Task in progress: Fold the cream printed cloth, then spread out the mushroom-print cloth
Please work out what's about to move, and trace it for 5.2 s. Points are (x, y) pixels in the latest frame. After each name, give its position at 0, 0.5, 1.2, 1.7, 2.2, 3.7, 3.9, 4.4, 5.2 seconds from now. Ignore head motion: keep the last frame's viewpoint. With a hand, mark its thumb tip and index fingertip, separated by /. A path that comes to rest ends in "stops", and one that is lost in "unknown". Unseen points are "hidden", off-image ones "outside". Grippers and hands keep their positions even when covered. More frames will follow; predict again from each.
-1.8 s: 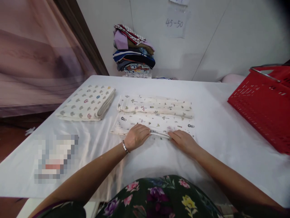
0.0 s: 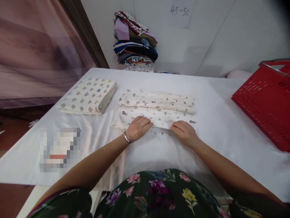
cream printed cloth: (157, 111) (156, 111) (156, 115) (156, 115) (156, 116) (156, 115) (155, 116) (154, 117) (151, 115)
left hand: (150, 127)/(153, 127) (152, 134)/(153, 133) (149, 136)/(152, 134) (147, 135)/(150, 135) (145, 139)/(150, 139) (150, 141)/(150, 139) (150, 142)/(151, 139) (151, 141)/(151, 138) (143, 136)/(145, 133)
right hand: (174, 130)/(170, 131) (172, 136)/(169, 136) (174, 142)/(167, 140) (164, 124)/(159, 117) (164, 124)/(158, 117) (136, 119)/(133, 113) (129, 121)/(126, 114) (119, 125)/(117, 117) (124, 116)/(122, 112)

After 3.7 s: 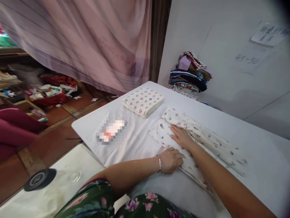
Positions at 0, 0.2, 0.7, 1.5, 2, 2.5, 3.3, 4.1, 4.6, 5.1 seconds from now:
cream printed cloth: (194, 143) (193, 143) (192, 144) (191, 141) (189, 139) (193, 142) (194, 143) (196, 144) (201, 150) (203, 153)
left hand: (177, 167)/(179, 165) (178, 168)/(180, 165) (179, 168)/(180, 165) (173, 157)/(176, 155) (169, 148)/(173, 151) (182, 161)/(187, 163) (217, 189)/(213, 184) (230, 194)/(228, 192) (232, 199)/(233, 198) (230, 208)/(237, 206)
right hand: (171, 136)/(169, 128) (165, 135)/(164, 126) (155, 133)/(155, 124) (164, 128)/(162, 122) (250, 181)/(242, 171) outside/(230, 202) (242, 208)/(235, 198) (236, 213)/(229, 204) outside/(242, 216) outside

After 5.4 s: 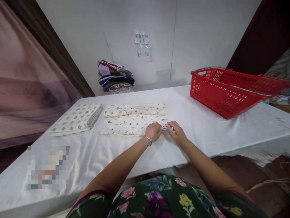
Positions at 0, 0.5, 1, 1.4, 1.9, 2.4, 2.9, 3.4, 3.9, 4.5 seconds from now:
left hand: (161, 130)/(162, 129) (162, 130)/(162, 130) (161, 125)/(161, 129) (163, 128)/(163, 130) (159, 131)/(159, 130) (160, 131)/(160, 132) (163, 132)/(162, 130) (162, 128)/(162, 129) (159, 131)/(162, 128) (145, 132)/(147, 132)
right hand: (168, 131)/(166, 124) (167, 130)/(165, 129) (168, 130)/(164, 129) (166, 131)/(164, 130) (166, 130)/(165, 130) (167, 131)/(165, 131) (166, 131)/(166, 132) (167, 132)/(165, 132) (167, 131)/(166, 131) (167, 131)/(165, 129)

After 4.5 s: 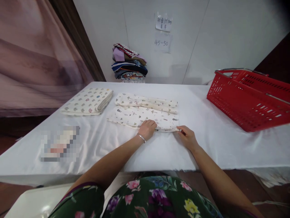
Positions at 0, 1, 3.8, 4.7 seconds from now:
cream printed cloth: (145, 112) (144, 111) (141, 114) (144, 122)
left hand: (153, 127)/(156, 129) (151, 129)/(154, 129) (106, 116)/(111, 113) (123, 101)/(121, 100)
right hand: (178, 132)/(176, 129) (178, 129)/(177, 129) (178, 130)/(174, 132) (174, 104)/(174, 105)

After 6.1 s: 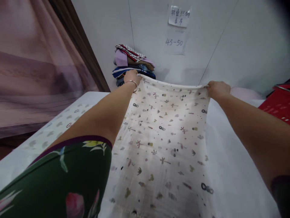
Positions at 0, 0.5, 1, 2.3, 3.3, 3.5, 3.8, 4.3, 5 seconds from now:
cream printed cloth: (162, 142) (164, 145) (162, 144) (154, 176) (151, 178) (152, 173) (147, 175) (157, 168) (155, 162)
left hand: (142, 76)/(137, 77) (145, 82)/(141, 83) (137, 82)/(135, 81) (78, 185)/(86, 174) (122, 201)/(126, 194) (121, 198)/(125, 194) (118, 206)/(124, 192) (118, 170)/(118, 155) (107, 146)/(104, 142)
right hand: (208, 88)/(209, 88) (201, 89)/(203, 87) (205, 93)/(205, 92) (225, 217)/(214, 198) outside/(172, 212) outside/(164, 213) outside/(161, 215) (168, 186)/(165, 165) (206, 153)/(206, 145)

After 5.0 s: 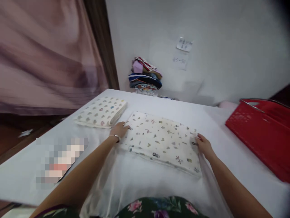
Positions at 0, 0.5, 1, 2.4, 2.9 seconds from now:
left hand: (128, 126)/(125, 124) (130, 126)/(123, 126) (128, 128)/(120, 125) (194, 181)/(200, 173) (194, 181)/(198, 179)
right hand: (195, 137)/(196, 134) (196, 161)/(195, 159) (195, 165)/(191, 162) (198, 183)/(195, 174) (201, 187)/(198, 177)

